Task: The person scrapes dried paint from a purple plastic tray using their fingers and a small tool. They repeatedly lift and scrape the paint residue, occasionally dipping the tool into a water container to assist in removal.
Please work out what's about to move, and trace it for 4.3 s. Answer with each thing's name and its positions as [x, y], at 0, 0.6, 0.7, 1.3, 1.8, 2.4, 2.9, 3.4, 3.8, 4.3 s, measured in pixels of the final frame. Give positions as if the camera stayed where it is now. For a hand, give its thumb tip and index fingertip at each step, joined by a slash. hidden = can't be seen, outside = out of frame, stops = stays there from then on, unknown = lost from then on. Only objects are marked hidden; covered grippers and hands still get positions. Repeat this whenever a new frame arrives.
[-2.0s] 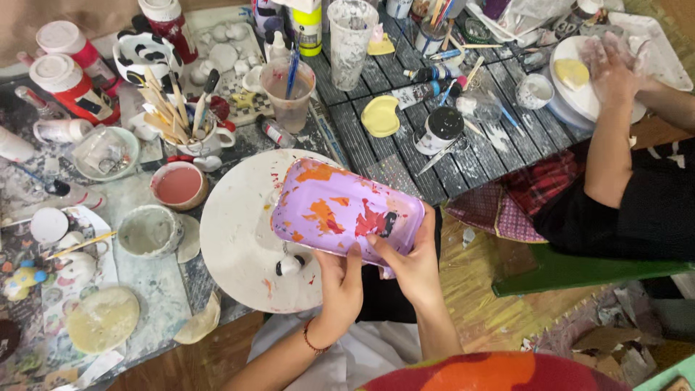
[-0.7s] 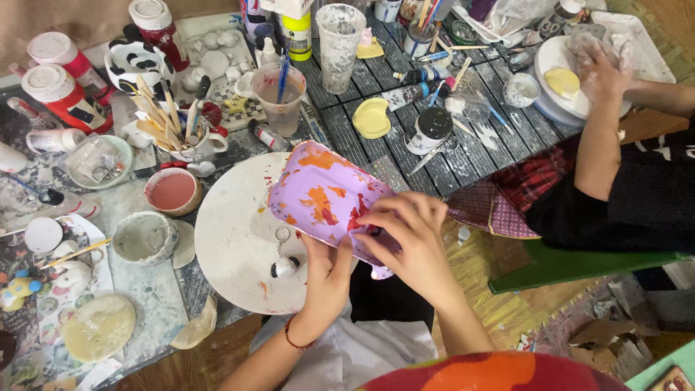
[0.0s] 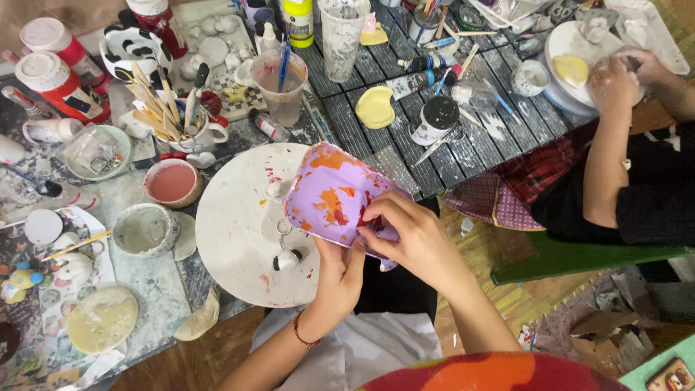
purple paint-stained plastic tray: [345, 201] [342, 204] [340, 203] [336, 205] [336, 207] [333, 211] [334, 209] [331, 207] [328, 212] [314, 217]
left hand: [360, 242]/[333, 209] [358, 243]/[332, 211] [356, 243]/[326, 210] [355, 245]/[328, 217] [353, 249]/[331, 222] [353, 249]/[329, 225] [351, 246]/[325, 221] [349, 245]/[324, 220] [342, 247]/[312, 219] [327, 254]/[299, 222]
right hand: [362, 232]/[371, 219] [360, 234]/[366, 219] [358, 233]/[365, 219] [356, 234]/[362, 225] [352, 235]/[360, 224] [352, 237]/[357, 224] [357, 239]/[361, 227] [353, 238]/[357, 226] [360, 234]/[363, 224] [343, 242]/[343, 227]

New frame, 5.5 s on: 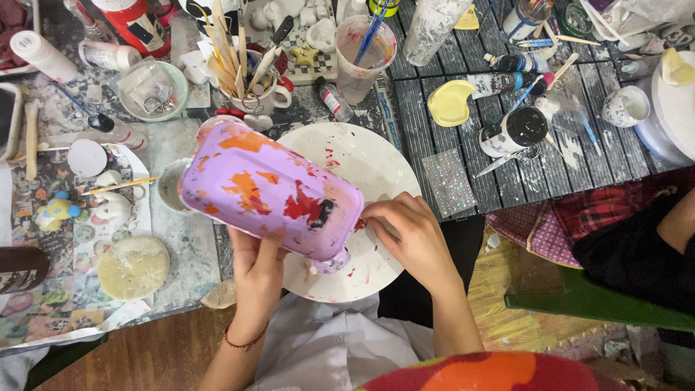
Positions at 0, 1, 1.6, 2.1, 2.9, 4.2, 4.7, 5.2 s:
purple paint-stained plastic tray: [271, 191] [414, 235] [420, 235] [422, 235] [419, 239] [416, 246] [413, 240] [413, 232]
red and orange dried paint scraps: [359, 225] [368, 213] stops
left hand: [275, 231]/[250, 200] [385, 262]/[384, 204] [393, 270]/[399, 213] [393, 272]/[404, 219] [391, 254]/[399, 207] [387, 255]/[395, 209] [385, 253]/[387, 205] [391, 257]/[393, 210]
right hand: [372, 228]/[370, 218] [409, 248]/[451, 205] [407, 250]/[459, 208] [406, 247]/[457, 210] [408, 240]/[419, 232] [448, 226]/[459, 226] [414, 232]/[427, 221] [412, 231]/[423, 223]

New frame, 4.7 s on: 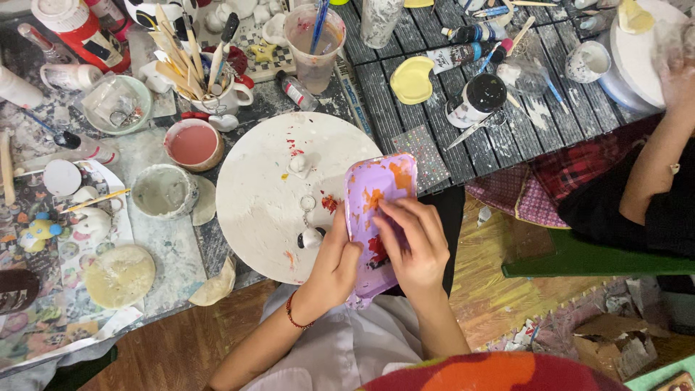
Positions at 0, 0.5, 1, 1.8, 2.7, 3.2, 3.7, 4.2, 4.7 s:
purple paint-stained plastic tray: [380, 224] [381, 216] [375, 222] [368, 224] [246, 200] [320, 231] [368, 238] [370, 235] [370, 232]
left hand: [355, 241]/[350, 192] [362, 243]/[358, 196] [353, 242]/[351, 192] [338, 245]/[338, 202] [215, 228]/[211, 181] [276, 247]/[275, 212] [333, 257]/[328, 215] [346, 258]/[343, 213] [346, 255]/[342, 209]
right hand: [377, 216]/[387, 203] [377, 215]/[385, 206] [388, 209]/[395, 204] [393, 201]/[400, 196] [335, 213]/[334, 198] [378, 206]/[374, 177] [396, 216]/[390, 195] [396, 209]/[414, 191] [402, 196]/[410, 191]

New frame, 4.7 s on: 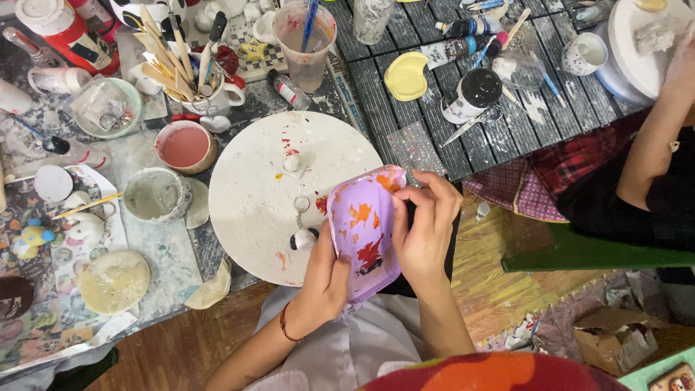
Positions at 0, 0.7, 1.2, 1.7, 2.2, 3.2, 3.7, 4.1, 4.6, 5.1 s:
purple paint-stained plastic tray: [366, 232] [366, 231] [369, 233] [370, 235] [366, 233] [370, 235] [349, 216] [213, 193] [238, 201] [326, 211]
left hand: [343, 257]/[338, 211] [344, 254]/[339, 208] [344, 253]/[348, 208] [345, 252]/[350, 206] [341, 247]/[348, 204] [347, 253]/[350, 205] [324, 241]/[316, 195] [193, 230]/[167, 186] [206, 229]/[196, 185] [311, 233]/[291, 195]
right hand: [397, 195]/[405, 190] [386, 194]/[394, 187] [394, 188]/[405, 178] [392, 185]/[402, 179] [404, 177]/[409, 173] [400, 177]/[408, 174] [396, 196]/[406, 178] [343, 194]/[350, 186] [334, 209]/[332, 198] [368, 201]/[360, 183]

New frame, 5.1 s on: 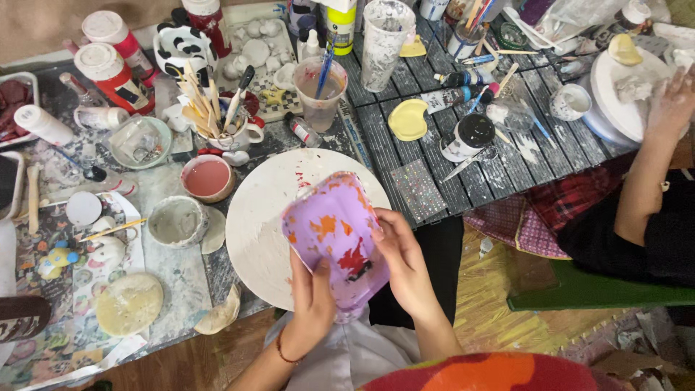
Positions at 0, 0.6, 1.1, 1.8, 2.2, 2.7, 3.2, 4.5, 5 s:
purple paint-stained plastic tray: [338, 241] [361, 247] [363, 249] [369, 248] [364, 243] [347, 236] [314, 226] [280, 221] [243, 221]
left hand: [323, 261]/[306, 226] [354, 273]/[335, 234] [361, 280]/[338, 240] [361, 276]/[346, 238] [355, 265]/[342, 228] [323, 253]/[319, 215] [288, 243]/[284, 207] [259, 243]/[241, 206] [221, 246]/[206, 211]
right hand: [376, 232]/[370, 216] [401, 231]/[402, 211] [405, 231]/[405, 224] [401, 223]/[411, 221] [393, 218]/[401, 219] [391, 220]/[388, 218] [394, 225]/[390, 222] [368, 230]/[375, 224] [339, 242]/[336, 231]

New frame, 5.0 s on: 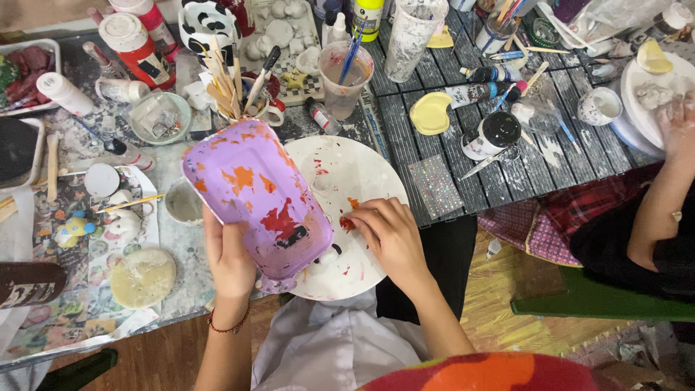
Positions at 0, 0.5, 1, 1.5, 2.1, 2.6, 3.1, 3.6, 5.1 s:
purple paint-stained plastic tray: [258, 199] [255, 199] [271, 198] [254, 195] [257, 197] [259, 198] [283, 201] [337, 218] [393, 232]
left hand: [236, 222]/[223, 185] [235, 221]/[220, 185] [245, 215]/[233, 181] [233, 218]/[228, 186] [235, 219]/[226, 183] [237, 221]/[231, 186] [262, 216]/[249, 182] [311, 236]/[303, 193] [369, 230]/[369, 198]
right hand: [354, 226]/[352, 215] [346, 234]/[355, 208] [351, 225]/[349, 218] [362, 226]/[350, 201] [353, 235]/[338, 216] [344, 221]/[344, 217] [357, 227]/[352, 220] [377, 243]/[371, 225] [411, 235]/[412, 216]

